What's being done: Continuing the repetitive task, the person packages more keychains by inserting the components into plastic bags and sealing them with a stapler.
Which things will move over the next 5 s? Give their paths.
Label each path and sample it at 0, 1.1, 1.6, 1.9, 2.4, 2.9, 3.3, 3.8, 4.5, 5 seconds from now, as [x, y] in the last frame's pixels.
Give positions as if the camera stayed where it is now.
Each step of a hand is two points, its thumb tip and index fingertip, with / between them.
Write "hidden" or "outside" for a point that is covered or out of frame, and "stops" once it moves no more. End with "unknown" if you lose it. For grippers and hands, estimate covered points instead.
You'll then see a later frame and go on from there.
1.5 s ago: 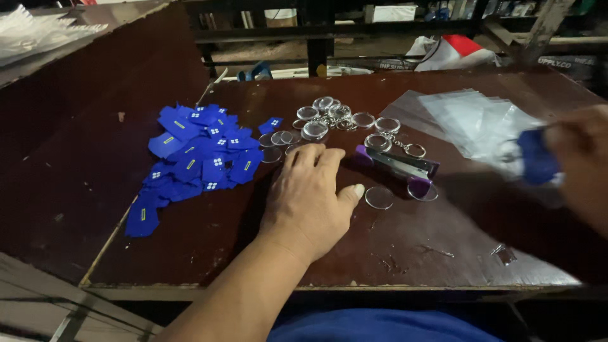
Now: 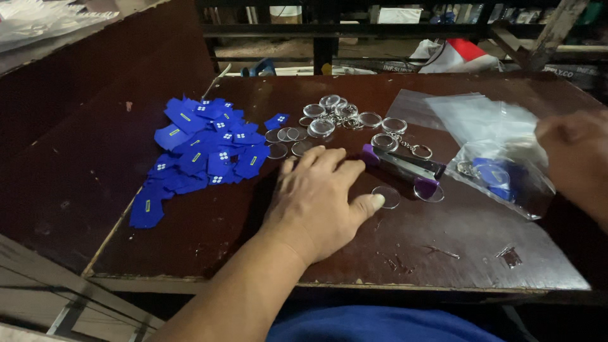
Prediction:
empty clear plastic bag: [418, 110] [418, 110] [418, 110] [418, 110] [418, 110] [507, 64] [468, 91] [375, 157] [365, 161] [378, 116]
stack of clear plastic bags: [485, 122] [485, 122] [485, 122] [485, 122] [485, 122] [483, 121] [504, 134] [513, 135] stops
left hand: [380, 199]/[363, 168] [365, 183]/[349, 160] [365, 183]/[349, 159] [366, 182]/[348, 159] [364, 183]/[349, 162] [362, 179]/[348, 161] [354, 178]/[344, 156] [371, 178]/[313, 94] [358, 173]/[346, 153] [382, 182]/[352, 143]
right hand: [547, 120]/[564, 157] [512, 144]/[516, 142] [524, 146]/[527, 144] [568, 129]/[558, 122] [484, 131]/[477, 119] [517, 115]/[521, 104] [526, 89]/[535, 104] [412, 118]/[397, 133] [411, 145]/[401, 148] [433, 132]/[423, 120]

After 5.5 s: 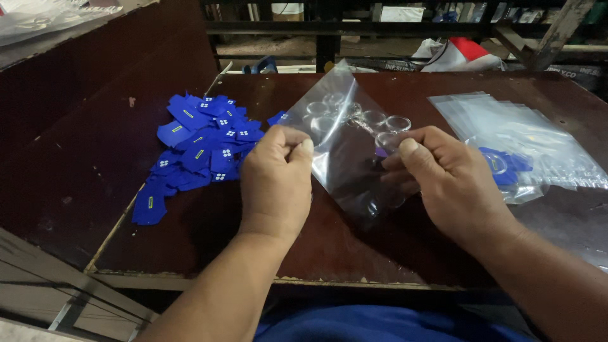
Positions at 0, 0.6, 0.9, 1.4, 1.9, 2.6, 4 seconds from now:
empty clear plastic bag: [347, 143] [332, 180] [338, 204] [353, 208] [326, 169] [319, 176] [325, 180]
purple and black stapler: [388, 155] [388, 155] [388, 155] [388, 155] [388, 155] [439, 147] [440, 131]
left hand: [304, 145]/[312, 150] [294, 144]/[305, 143] [322, 156]/[325, 166] [322, 146]/[319, 170] [269, 130]/[282, 143] [280, 133]/[289, 148] [284, 136]/[290, 155]
right hand: [405, 143]/[387, 153] [395, 153]/[391, 119] [382, 145]/[375, 144] [377, 146]/[381, 165] [394, 143]/[390, 127] [372, 166]/[379, 153] [450, 156]/[443, 136]

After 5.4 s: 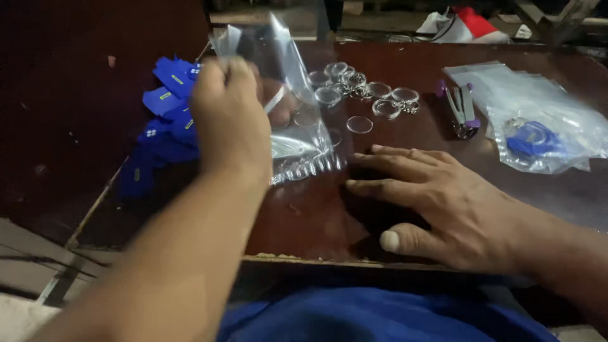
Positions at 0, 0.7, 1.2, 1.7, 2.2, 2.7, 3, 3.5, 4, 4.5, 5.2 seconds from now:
empty clear plastic bag: [290, 105] [336, 59] [332, 76] [368, 176] [327, 154] [330, 161] [329, 161] [332, 165] [334, 133] [348, 155] [344, 160]
clear round keychain with metal ring: [405, 96] [405, 96] [405, 96] [405, 96] [403, 94] [401, 92] [402, 92] [403, 116] [403, 111] [422, 83] [391, 48]
left hand: [245, 69]/[255, 76] outside/[315, 3] [264, 19]/[279, 22] [332, 137]/[335, 136] [294, 115]/[295, 123] [293, 125]/[300, 120] [296, 125]/[303, 123] [300, 118]/[305, 129] [303, 119]/[302, 99] [312, 125]/[325, 114] [323, 118]/[326, 127]
right hand: [383, 240]/[346, 181] [318, 221]/[307, 165] [340, 206]/[317, 171] [414, 154]/[396, 143] [373, 122]/[378, 127] [376, 130]/[387, 116] [390, 124]/[393, 111] [414, 95]/[422, 123] [402, 118]/[396, 109] [427, 93]/[406, 86] [394, 47]/[386, 62]

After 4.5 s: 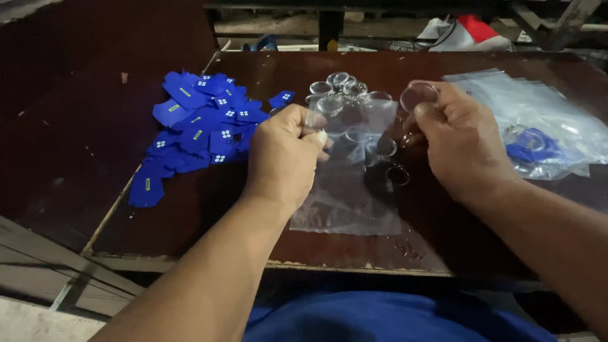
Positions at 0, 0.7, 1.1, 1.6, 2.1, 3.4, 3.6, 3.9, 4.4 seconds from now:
empty clear plastic bag: [350, 166] [346, 171] [346, 170] [349, 162] [352, 167] [349, 171] [352, 169] [357, 178] [355, 172]
clear round keychain with metal ring: [419, 97] [387, 66] [373, 78] [368, 94] [371, 93] [370, 94] [373, 85] [377, 78] [380, 91]
left hand: [314, 138]/[326, 127] [325, 131]/[328, 140] [325, 124]/[323, 142] [330, 117]/[325, 131] [331, 121]/[330, 138] [337, 117]/[339, 126] [339, 114]/[341, 127] [337, 120]/[340, 132] [340, 122]/[342, 133]
right hand: [424, 106]/[404, 99] [390, 64]/[383, 78] [381, 79]/[376, 93] [370, 87]/[368, 106] [375, 88]/[368, 99] [372, 87]/[367, 91] [375, 81]/[369, 98] [383, 86]/[374, 100] [392, 91]/[379, 102]

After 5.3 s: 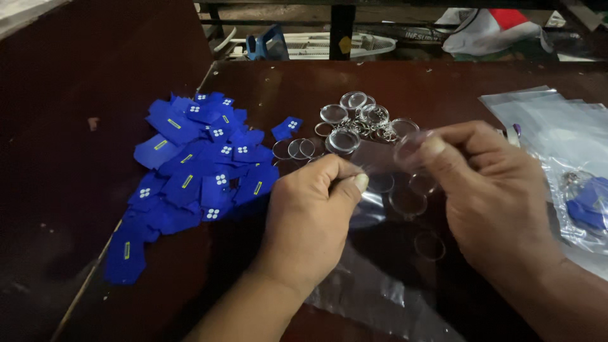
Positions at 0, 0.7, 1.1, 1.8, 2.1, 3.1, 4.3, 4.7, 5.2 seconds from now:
empty clear plastic bag: [378, 242] [380, 239] [377, 240] [371, 207] [368, 206] [374, 216] [376, 227] [378, 231] [378, 237]
clear round keychain with metal ring: [414, 151] [431, 148] [410, 154] [409, 188] hidden hidden [468, 165] [462, 169] [466, 164]
clear round keychain with metal ring: [408, 200] [408, 200] [408, 200] [422, 201] [428, 202] hidden [459, 245] stops
left hand: [361, 180]/[364, 192] [362, 182]/[363, 190] [363, 178]/[364, 184] [340, 163]/[347, 167] [337, 166]/[344, 171] [332, 170]/[339, 167] [348, 181]/[350, 190] [350, 185]/[361, 185] [352, 191]/[360, 196]
right hand: [424, 144]/[408, 153] [439, 132]/[428, 152] [415, 132]/[414, 142] [424, 201]/[416, 171] [415, 206]/[407, 179] [395, 195]/[414, 171] [477, 182]/[473, 130] [468, 182]/[466, 164] [474, 168]/[480, 171]

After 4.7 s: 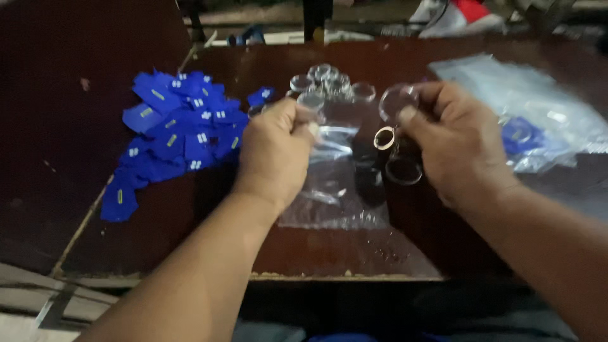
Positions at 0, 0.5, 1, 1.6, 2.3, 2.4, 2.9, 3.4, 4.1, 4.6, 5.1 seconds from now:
clear round keychain with metal ring: [399, 103] [399, 95] [371, 99] [386, 92] [362, 105] [378, 81] [390, 75] [386, 82] [383, 89] stops
clear round keychain with metal ring: [404, 170] [400, 168] [397, 171] [399, 168] [393, 166] [399, 161] [402, 158] [403, 160] stops
left hand: [311, 128]/[319, 125] [312, 132]/[319, 134] [315, 134]/[323, 138] [322, 136]/[325, 137] [322, 131]/[323, 144] [315, 126]/[313, 134] [320, 126]/[319, 129] [321, 131]/[325, 132] [322, 132]/[323, 129] [322, 130]/[321, 138] [319, 131]/[319, 139]
right hand: [403, 112]/[403, 99] [405, 97]/[411, 100] [376, 100]/[373, 104] [396, 89]/[391, 93] [370, 111]/[359, 114] [388, 78]/[383, 81] [396, 82]/[391, 88] [395, 85]/[387, 95] [389, 90]/[385, 95] stops

